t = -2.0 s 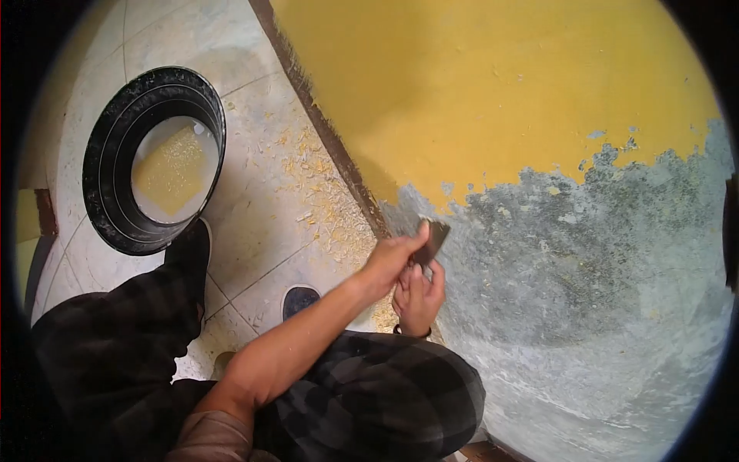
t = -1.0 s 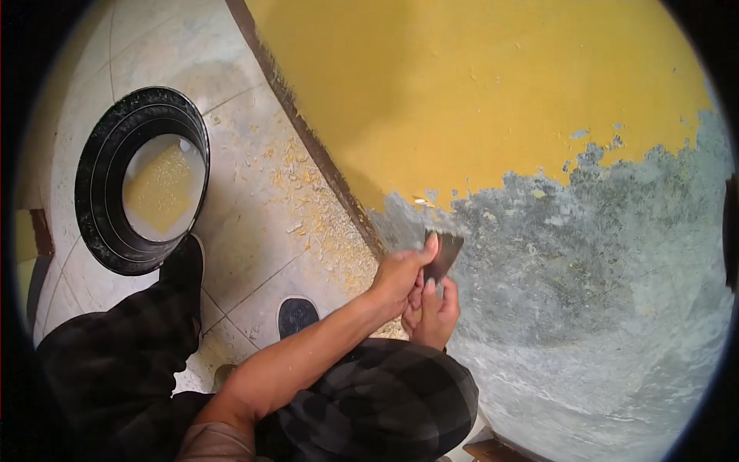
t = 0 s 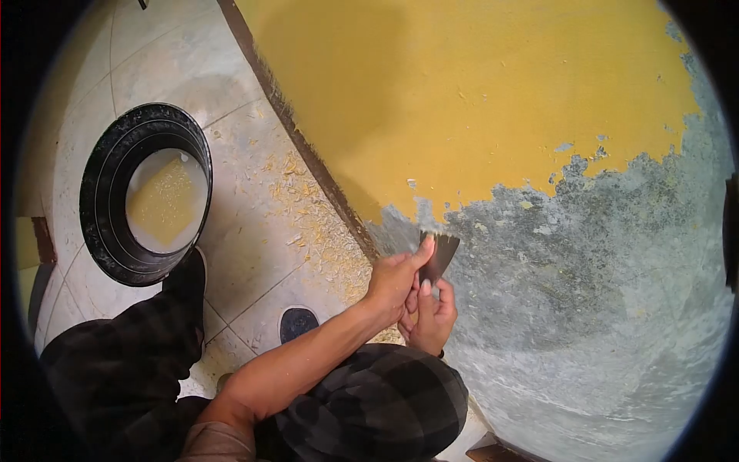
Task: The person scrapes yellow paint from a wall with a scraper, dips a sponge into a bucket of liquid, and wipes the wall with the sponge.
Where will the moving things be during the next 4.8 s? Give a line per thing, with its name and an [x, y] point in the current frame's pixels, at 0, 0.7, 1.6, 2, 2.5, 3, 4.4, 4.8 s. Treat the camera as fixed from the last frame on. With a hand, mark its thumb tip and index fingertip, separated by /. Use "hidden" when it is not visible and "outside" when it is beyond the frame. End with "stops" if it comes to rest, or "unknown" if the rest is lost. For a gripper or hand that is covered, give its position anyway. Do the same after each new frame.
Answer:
metal scraper with wooden handle: [432, 270] [443, 270] [447, 274] [455, 267] [470, 244] [472, 265] [477, 266] [466, 267]
left hand: [427, 237]/[415, 272] [438, 237]/[424, 271] [442, 235]/[427, 272] [452, 233]/[434, 268] [461, 207]/[445, 251] [474, 220]/[449, 259] [476, 224]/[456, 263] [460, 227]/[441, 268]
right hand: [425, 286]/[427, 276] [438, 285]/[434, 278] [444, 282]/[439, 277] [453, 279]/[446, 275] [469, 259]/[460, 255] [467, 280]/[461, 277] [472, 275]/[470, 272] [457, 282]/[450, 280]

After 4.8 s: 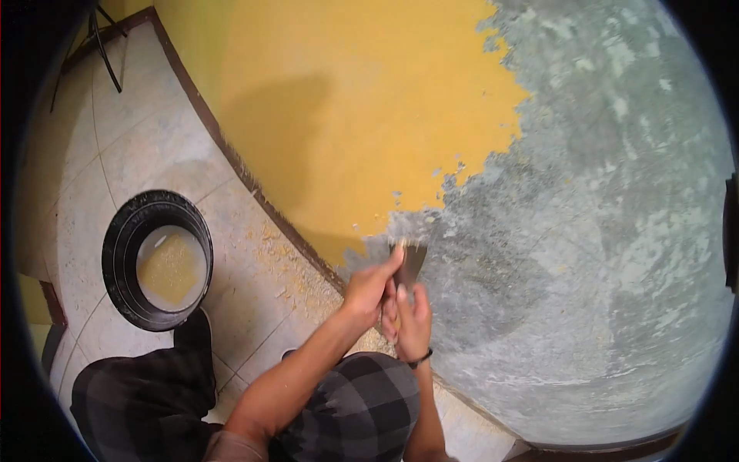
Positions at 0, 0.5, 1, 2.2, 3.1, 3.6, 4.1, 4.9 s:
metal scraper with wooden handle: [406, 277] [435, 320] [403, 288] [284, 283] [168, 250] [265, 254] [343, 344] [354, 366]
yellow sponge: [169, 270] [169, 270] [169, 270] [169, 270] [171, 266] [172, 264] [169, 254] [163, 248]
left hand: [394, 249]/[389, 283] [357, 301]/[351, 301] [404, 347]/[401, 295] [240, 8]/[246, 19] [159, 274]/[155, 261] [185, 240]/[181, 254] [182, 241]/[175, 259] [170, 264]/[166, 256]
right hand: [402, 290]/[398, 290] [431, 336]/[442, 313] [399, 313]/[405, 295] [296, 301]/[292, 286] [182, 254]/[183, 251] [282, 268]/[281, 255] [353, 354]/[353, 346] [358, 373]/[356, 365]

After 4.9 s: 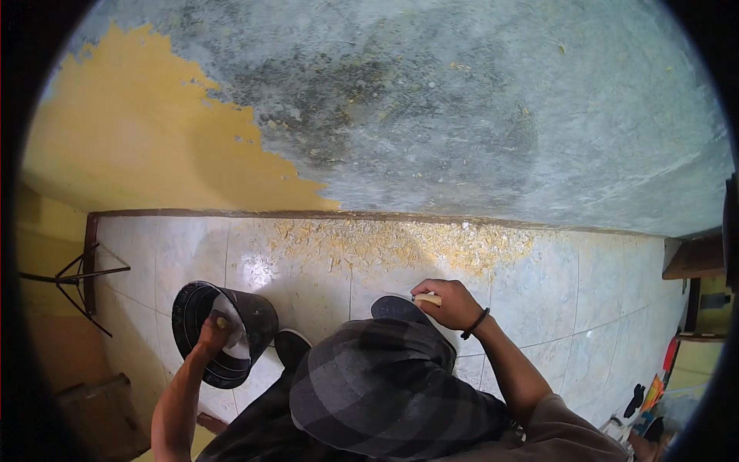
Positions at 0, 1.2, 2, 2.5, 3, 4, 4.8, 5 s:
metal scraper with wooden handle: [413, 298] [426, 295] [454, 299] [458, 291] [472, 298] [481, 306] [498, 314] [505, 315]
yellow sponge: [221, 322] hidden [295, 172] [308, 190] [307, 201] [416, 211] [395, 212] [481, 217]
right hand: [420, 304]/[417, 295] [441, 304]/[440, 295] [463, 304]/[462, 296] [470, 300]/[469, 291] [478, 304]/[478, 296] [483, 311]/[482, 303] [498, 320]/[497, 313] [505, 320]/[505, 313]

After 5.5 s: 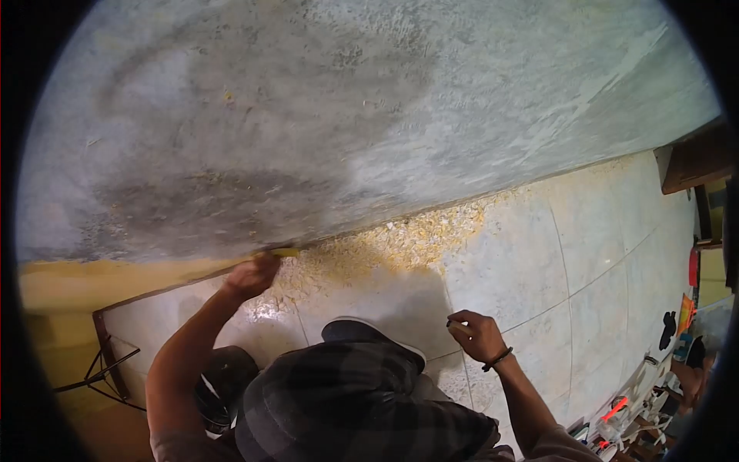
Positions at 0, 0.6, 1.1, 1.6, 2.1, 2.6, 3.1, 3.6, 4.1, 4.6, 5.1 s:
metal scraper with wooden handle: [453, 322] [399, 324] [417, 321] [413, 325] [324, 316] [154, 314] [137, 295] [125, 298] [131, 307] [124, 309] [125, 301]
yellow sponge: [276, 254] [180, 395] [198, 389] [214, 384] stops
left hand: [266, 271]/[273, 259] [173, 391]/[169, 389] [199, 391]/[202, 391] [180, 393]/[174, 388] [199, 315]/[195, 313] [156, 330]/[122, 309] [141, 317]/[115, 296] [122, 326]/[107, 299] [130, 341]/[112, 303] [124, 338]/[109, 305] [123, 339]/[112, 301]
right hand: [453, 329]/[453, 320] [412, 333]/[413, 315] [430, 330]/[432, 314] [423, 330]/[423, 314] [331, 332]/[316, 303] [174, 327]/[163, 285] [153, 301]/[145, 265] [143, 303]/[135, 273] [146, 311]/[142, 281] [140, 316]/[134, 290] [137, 303]/[136, 275]

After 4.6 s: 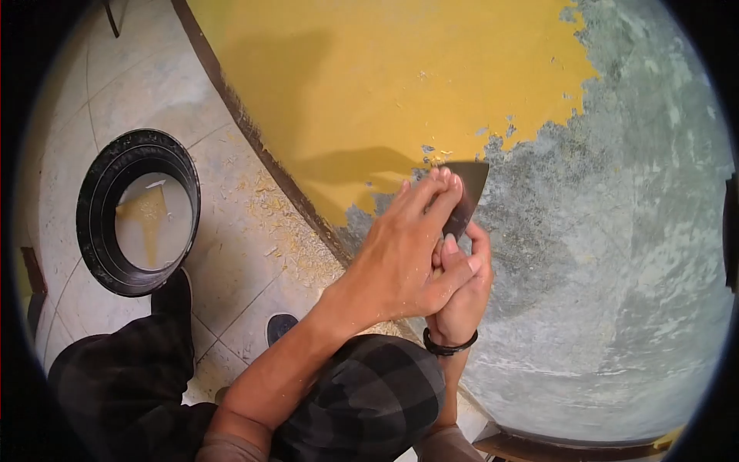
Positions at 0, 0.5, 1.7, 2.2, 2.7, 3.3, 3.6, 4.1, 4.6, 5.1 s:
metal scraper with wooden handle: [457, 221] [453, 212] [435, 209] [433, 242] [417, 228] [421, 230] [413, 223] [409, 219] [408, 220] [403, 232]
left hand: [473, 258]/[458, 188] [475, 260]/[450, 182] [463, 256]/[428, 177] [453, 274]/[426, 199] [442, 271]/[417, 194] [442, 274]/[421, 197] [434, 264]/[407, 194] [432, 259]/[402, 192] [431, 262]/[404, 189] [427, 265]/[400, 190]
right hand: [449, 244]/[459, 223] [450, 229]/[456, 212] [435, 227]/[437, 211] [426, 248]/[431, 232] [413, 241]/[420, 227] [416, 249]/[424, 234] [409, 242]/[417, 225] [410, 238]/[415, 227] [406, 240]/[412, 227] [396, 242]/[405, 230]

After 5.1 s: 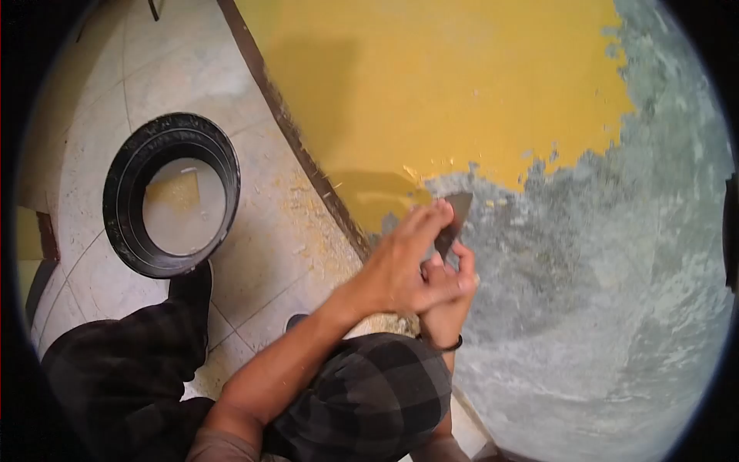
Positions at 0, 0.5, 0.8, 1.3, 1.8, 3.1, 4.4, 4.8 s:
metal scraper with wooden handle: [443, 244] [449, 246] [440, 247] [432, 240] [439, 255] [429, 223] [418, 237] [410, 237]
left hand: [465, 277]/[446, 202] [463, 292]/[447, 222] [456, 287]/[440, 218] [451, 272]/[432, 212] [453, 287]/[439, 220] [451, 270]/[427, 200] [440, 275]/[418, 213] [429, 273]/[410, 217]
right hand: [434, 253]/[443, 243] [445, 269]/[453, 257] [433, 264]/[440, 254] [429, 256]/[435, 247] [433, 264]/[440, 254] [424, 249]/[432, 241] [414, 251]/[420, 244] [406, 253]/[410, 245]

